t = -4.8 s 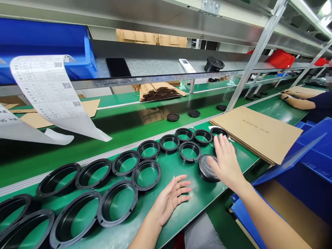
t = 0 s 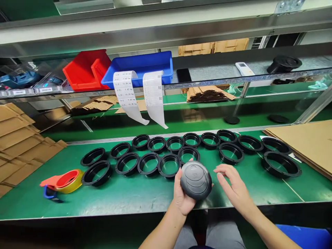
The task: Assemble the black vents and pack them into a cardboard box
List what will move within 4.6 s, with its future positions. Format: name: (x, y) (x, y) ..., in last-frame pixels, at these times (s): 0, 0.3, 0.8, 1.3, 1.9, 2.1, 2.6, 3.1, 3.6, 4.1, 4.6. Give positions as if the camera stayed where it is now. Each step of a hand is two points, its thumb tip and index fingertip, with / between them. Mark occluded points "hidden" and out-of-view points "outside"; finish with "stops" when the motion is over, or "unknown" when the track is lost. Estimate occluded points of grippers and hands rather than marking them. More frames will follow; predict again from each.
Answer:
round black louvered vent cover: (196, 180) (201, 186) (209, 185) (215, 188) (215, 184) (220, 186) (227, 147) (224, 151) (226, 154) stops
round black louvered vent cover: (231, 120) (231, 120) (231, 120) (231, 120) (231, 120) (231, 120) (231, 120) (231, 120) (231, 120) (208, 122) (208, 166)
left hand: (182, 168)/(191, 161) (184, 170)/(196, 165) (190, 168)/(204, 165) (198, 169)/(210, 168) (202, 168)/(215, 169) (208, 167)/(223, 172) (219, 166)/(218, 167) (212, 162)/(213, 167) unknown
right hand: (215, 178)/(209, 177) (207, 183)/(199, 175) (224, 175)/(210, 174) (234, 184)/(220, 179) (226, 206)/(219, 180) (218, 212)/(215, 174) (221, 155)/(226, 140) (221, 153)/(225, 138) (226, 115)/(227, 118) (215, 128)/(214, 131) (219, 171)/(213, 169)

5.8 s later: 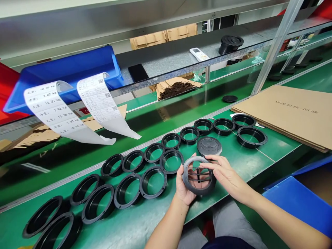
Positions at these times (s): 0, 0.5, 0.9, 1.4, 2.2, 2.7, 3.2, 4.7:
round black louvered vent cover: (199, 176) (195, 173) (210, 179) (242, 137) (240, 144) stops
round black louvered vent cover: (230, 99) (230, 99) (230, 99) (230, 99) (230, 99) (216, 108) (196, 121) (197, 177)
left hand: (183, 164)/(193, 156) (182, 163)/(193, 157) (188, 171)/(205, 164) (193, 168)/(208, 162) unknown
right hand: (214, 172)/(202, 166) (205, 197)/(196, 172) (214, 201)/(202, 159) (234, 144)/(242, 129) (228, 112)/(228, 110) unknown

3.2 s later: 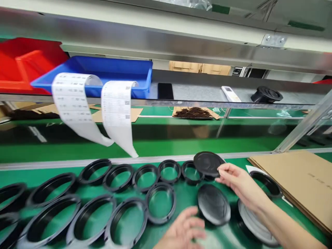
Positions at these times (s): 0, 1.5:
round black louvered vent cover: (209, 164) outside
right hand: (219, 171)/(219, 171) outside/(196, 240)

